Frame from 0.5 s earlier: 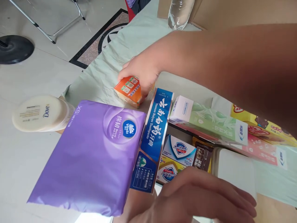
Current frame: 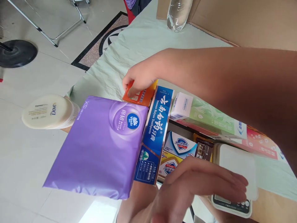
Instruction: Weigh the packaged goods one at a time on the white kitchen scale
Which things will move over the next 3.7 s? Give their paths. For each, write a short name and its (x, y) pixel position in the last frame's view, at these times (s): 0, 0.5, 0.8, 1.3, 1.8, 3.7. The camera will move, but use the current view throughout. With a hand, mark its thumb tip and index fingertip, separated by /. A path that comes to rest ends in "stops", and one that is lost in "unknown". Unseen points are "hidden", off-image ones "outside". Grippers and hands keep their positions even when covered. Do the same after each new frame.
large yellow WATER box: outside outside outside outside outside (279, 178)

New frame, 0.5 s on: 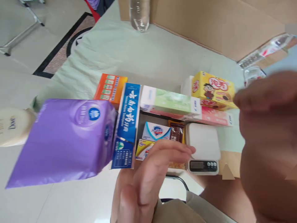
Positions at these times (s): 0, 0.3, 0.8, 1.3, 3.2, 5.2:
large yellow WATER box: (286, 126) (286, 126) (286, 126) (290, 126) (227, 140) (244, 164)
left hand: (123, 187)/(193, 164) (280, 195)/outside outside (276, 129)/(286, 109) (225, 168)/(209, 129) (224, 198)/(205, 143)
right hand: (259, 63)/(250, 96) (274, 142)/(269, 157) outside/(295, 156) (295, 151)/(291, 151) (244, 148)/(230, 140) (230, 186)/(274, 146)

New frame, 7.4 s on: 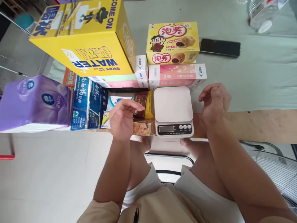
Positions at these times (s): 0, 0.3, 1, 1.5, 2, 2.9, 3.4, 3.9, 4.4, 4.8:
clear-wrapped snack cake: (142, 128) (142, 128) (141, 135) (180, 103) (192, 101) (204, 111) (204, 113) (211, 114) stops
brown snack packet: (140, 103) (140, 103) (140, 103) (140, 103) (140, 103) (142, 102) (148, 105) (171, 104) (181, 109) (185, 104)
left hand: (118, 107)/(137, 111) (123, 125)/(135, 125) (122, 141)/(128, 146) (176, 124)/(174, 121) (195, 121)/(189, 106) (144, 108)/(143, 104) (150, 113)/(149, 110) (168, 113)/(164, 103) (175, 106)/(170, 106) (188, 122)/(182, 112)
right hand: (210, 90)/(202, 95) (183, 113)/(181, 114) (150, 135)/(150, 135) (190, 108)/(192, 104) (195, 111)/(196, 102) (207, 109)/(203, 109) (205, 110)/(200, 110) (192, 116)/(189, 114) (188, 115)/(186, 109) (184, 116)/(182, 108)

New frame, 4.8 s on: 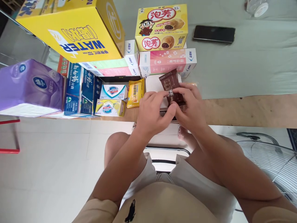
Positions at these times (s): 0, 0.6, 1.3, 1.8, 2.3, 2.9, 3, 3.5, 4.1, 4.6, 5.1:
brown snack packet: (172, 87) (204, 91) (205, 96) stops
yellow soap packet: (135, 93) (135, 93) (137, 93) (136, 86) (166, 88) (170, 92) (168, 92) (198, 83) (209, 89) (210, 91) (208, 93)
left hand: (174, 104)/(170, 97) (177, 102)/(175, 97) (140, 107)/(140, 96) (132, 96)/(136, 98) (168, 102)/(174, 102) (161, 99)/(160, 96) (162, 100)/(162, 97) (178, 108)/(181, 100) (175, 104)/(178, 96) (154, 94)/(147, 83) (149, 102)/(152, 85)
right hand: (172, 101)/(171, 93) (209, 93)/(208, 89) (166, 104)/(162, 104) (168, 104)/(165, 103) (172, 102)/(170, 90) (178, 99)/(176, 91) (175, 101)/(173, 92) (202, 92)/(202, 90) (212, 95)/(215, 84) (211, 94)/(215, 81) (207, 96)/(204, 83)

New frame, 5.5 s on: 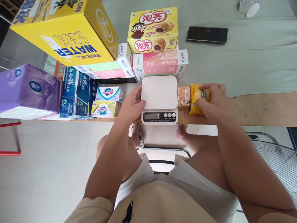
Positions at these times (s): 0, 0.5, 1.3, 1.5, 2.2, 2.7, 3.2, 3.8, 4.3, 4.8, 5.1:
brown snack packet: (191, 96) (191, 96) (191, 96) (191, 96) (191, 96) (191, 96) (191, 96) (191, 96) (199, 91) (197, 90) (197, 85)
yellow soap packet: (200, 99) (202, 99) (202, 100) (202, 99) (203, 98) (216, 89) (196, 118) (193, 113) stops
left hand: (143, 104)/(148, 86) (142, 97)/(142, 83) (142, 96)/(142, 83) (142, 96)/(142, 82) (140, 97)/(140, 83) (142, 97)/(143, 87) (183, 130)/(186, 135) (194, 139)/(196, 139) (193, 136)/(198, 130) (196, 139)/(199, 121) (197, 138)/(200, 120)
right hand: (198, 102)/(197, 91) (203, 101)/(202, 89) (202, 93)/(208, 82) (203, 92)/(210, 81) (208, 94)/(211, 84) (212, 90)/(227, 80) (192, 112)/(191, 108) (197, 105)/(192, 101) (200, 94)/(199, 87) (200, 102)/(204, 101) (192, 97)/(189, 86)

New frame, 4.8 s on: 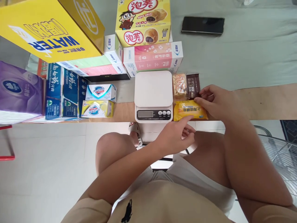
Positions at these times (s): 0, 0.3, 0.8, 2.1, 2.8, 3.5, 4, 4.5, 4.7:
yellow soap packet: (190, 111) (188, 111) (188, 111) (181, 112) stops
yellow Safeguard soap box: (97, 110) (97, 110) (97, 110) (102, 109) (117, 111) (161, 86) (160, 88) (208, 60) (224, 73)
left hand: (192, 136)/(196, 118) (193, 136)/(196, 117) (191, 132)/(191, 112) (95, 118)/(98, 115) (103, 118)/(102, 108) (131, 109)/(138, 95) (122, 96)/(131, 90) (130, 102)/(140, 94) (130, 100)/(141, 93)
right hand: (196, 98)/(201, 97) (188, 94)/(184, 82) (185, 95)/(182, 84) (114, 114)/(104, 105) (114, 120)/(112, 116) (164, 98)/(160, 91) (162, 99)/(161, 83) (196, 85)/(209, 59) (212, 88)/(228, 70)

